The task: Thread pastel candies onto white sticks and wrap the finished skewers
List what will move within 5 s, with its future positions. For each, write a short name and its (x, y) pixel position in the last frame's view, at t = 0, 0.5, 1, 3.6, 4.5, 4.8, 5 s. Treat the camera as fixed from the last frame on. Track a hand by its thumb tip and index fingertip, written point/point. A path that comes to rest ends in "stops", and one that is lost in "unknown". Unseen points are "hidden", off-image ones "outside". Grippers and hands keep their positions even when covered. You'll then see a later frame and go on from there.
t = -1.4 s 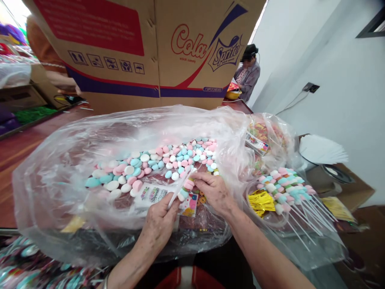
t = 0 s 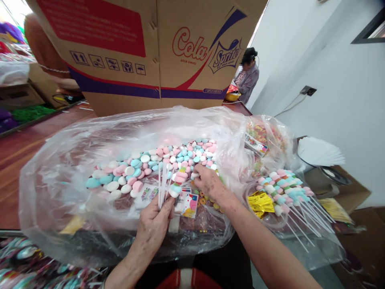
bunch of white sticks: (162, 188) (176, 193) (177, 193) (177, 174) (152, 181) (158, 180) (155, 179)
pastel candy skewer: (178, 183) (187, 189) (189, 188) (294, 177) hidden hidden hidden
left hand: (174, 197)/(171, 209) (181, 200)/(179, 213) (182, 200)/(177, 215) (193, 183)/(188, 200) (167, 188)/(166, 209) stops
right hand: (197, 178)/(193, 176) (201, 166)/(204, 165) (199, 168)/(200, 166) (302, 171)/(297, 171) (198, 175)/(192, 175) (204, 172)/(200, 171) (209, 162)/(205, 159)

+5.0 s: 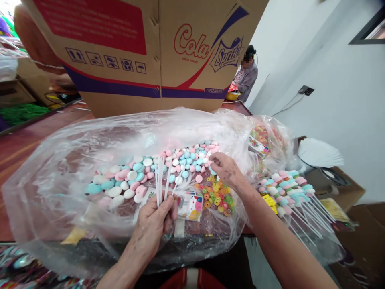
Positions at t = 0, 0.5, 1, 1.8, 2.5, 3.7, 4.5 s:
bunch of white sticks: (161, 185) (163, 185) (174, 187) (184, 187) (184, 186) (167, 183) (167, 184)
pastel candy skewer: hidden hidden (189, 184) (195, 184) (192, 184) (180, 183) (181, 183)
pink candy: hidden hidden (202, 171) (205, 170) (198, 174) (180, 182) (181, 182)
left hand: (176, 194)/(175, 215) (178, 196)/(176, 216) (180, 199)/(178, 215) (185, 199)/(182, 213) (188, 198)/(186, 210) (176, 196)/(173, 208) (178, 195)/(174, 208)
right hand: (213, 165)/(208, 162) (201, 177)/(197, 179) (201, 172)/(200, 171) (206, 169)/(204, 166) (201, 177)/(195, 169) (199, 183)/(196, 185) (196, 184)/(194, 186)

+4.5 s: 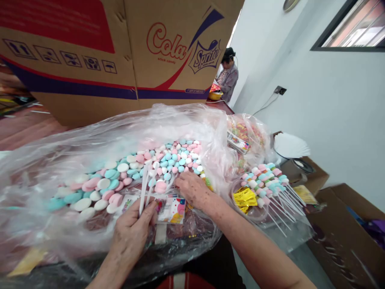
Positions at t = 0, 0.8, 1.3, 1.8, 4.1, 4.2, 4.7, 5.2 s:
large clear plastic bag: (117, 193) (117, 193) (117, 193) (128, 188) (137, 184) (106, 196) stops
right hand: (179, 187)/(177, 190) (197, 174)/(192, 174) (191, 173)/(187, 175) (238, 153)/(230, 149) (232, 148)/(226, 143) (205, 168)/(197, 167) (193, 180)/(189, 180) (182, 182)/(178, 185)

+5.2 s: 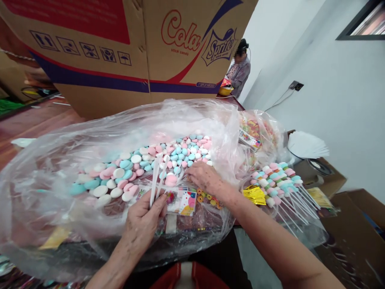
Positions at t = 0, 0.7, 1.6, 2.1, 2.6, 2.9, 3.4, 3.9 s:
bunch of white sticks: (156, 183) (172, 186) (172, 187) (163, 185) (154, 184) (155, 184) (167, 184) (172, 183)
pastel candy skewer: (171, 181) (181, 185) (181, 186) (174, 184) (168, 182) (168, 183) (177, 185) (180, 185)
pink candy: (171, 181) (180, 186) (181, 187) (174, 185) (168, 182) (168, 183) (176, 185) (179, 186)
left hand: (166, 194)/(163, 209) (172, 198)/(169, 210) (173, 198)/(173, 207) unknown
right hand: (191, 175)/(186, 178) (195, 170)/(196, 164) (195, 175)/(195, 168) (195, 169)/(190, 160) (195, 164)/(192, 161) (189, 166)/(185, 163) (191, 165)/(187, 163) (194, 169)/(194, 166)

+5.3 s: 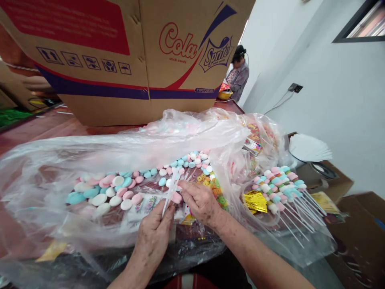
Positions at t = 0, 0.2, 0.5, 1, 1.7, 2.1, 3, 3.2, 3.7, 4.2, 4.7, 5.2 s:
bunch of white sticks: (171, 192) (163, 188) (163, 189) (160, 189) (159, 190) (161, 189) (172, 194) (174, 193) (174, 193) (174, 197) (165, 194) (160, 192)
pastel candy skewer: (178, 193) (174, 188) (174, 189) (172, 189) (172, 190) (174, 190) (180, 194) (181, 195) (182, 195) (181, 202) (178, 193) (173, 192)
pink candy: (176, 197) (171, 193) (172, 195) (169, 195) (168, 196) (170, 196) (176, 199) (177, 200) (178, 200) (176, 206) (174, 200) (169, 199)
left hand: (175, 206)/(176, 212) (170, 202)/(167, 218) (169, 205)/(166, 222) (166, 205)/(162, 222) (165, 206)/(161, 224) (167, 205)/(163, 223) (170, 207)/(166, 224) (173, 206)/(169, 224) (173, 208)/(171, 224) (174, 210)/(172, 224) (169, 208)/(166, 225) (166, 206)/(163, 222)
right hand: (182, 193)/(173, 184) (196, 168)/(190, 160) (198, 161)/(193, 159) (195, 174)/(193, 175) (196, 176)/(194, 173) (196, 178)/(192, 179) (196, 180)/(192, 178) (196, 181)/(195, 177) (194, 186)/(190, 183) (189, 198)/(184, 199) (199, 169)/(196, 166) (197, 178)/(192, 178)

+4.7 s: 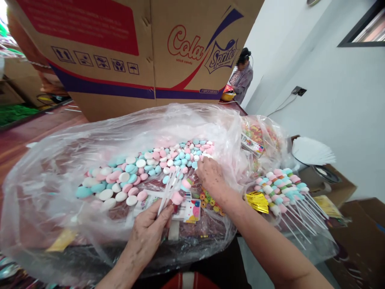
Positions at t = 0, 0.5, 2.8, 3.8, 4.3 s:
bunch of white sticks: (168, 191) (164, 189) (169, 187) (180, 179) (188, 184)
pastel candy skewer: (182, 191) (177, 190) (183, 186) (199, 170) (222, 176)
pink candy: (177, 197) (173, 197) (176, 194) (190, 183) (218, 186)
white candy: hidden (194, 178) (188, 179) (202, 165) (229, 168)
left hand: (173, 205)/(169, 221) (169, 203)/(166, 218) (178, 202)/(178, 204) (191, 192)/(185, 209) (194, 196)/(192, 196)
right hand: (201, 169)/(199, 166) (199, 177)/(194, 177) (193, 182)/(183, 173) (189, 182)/(201, 155) (224, 176)/(230, 154)

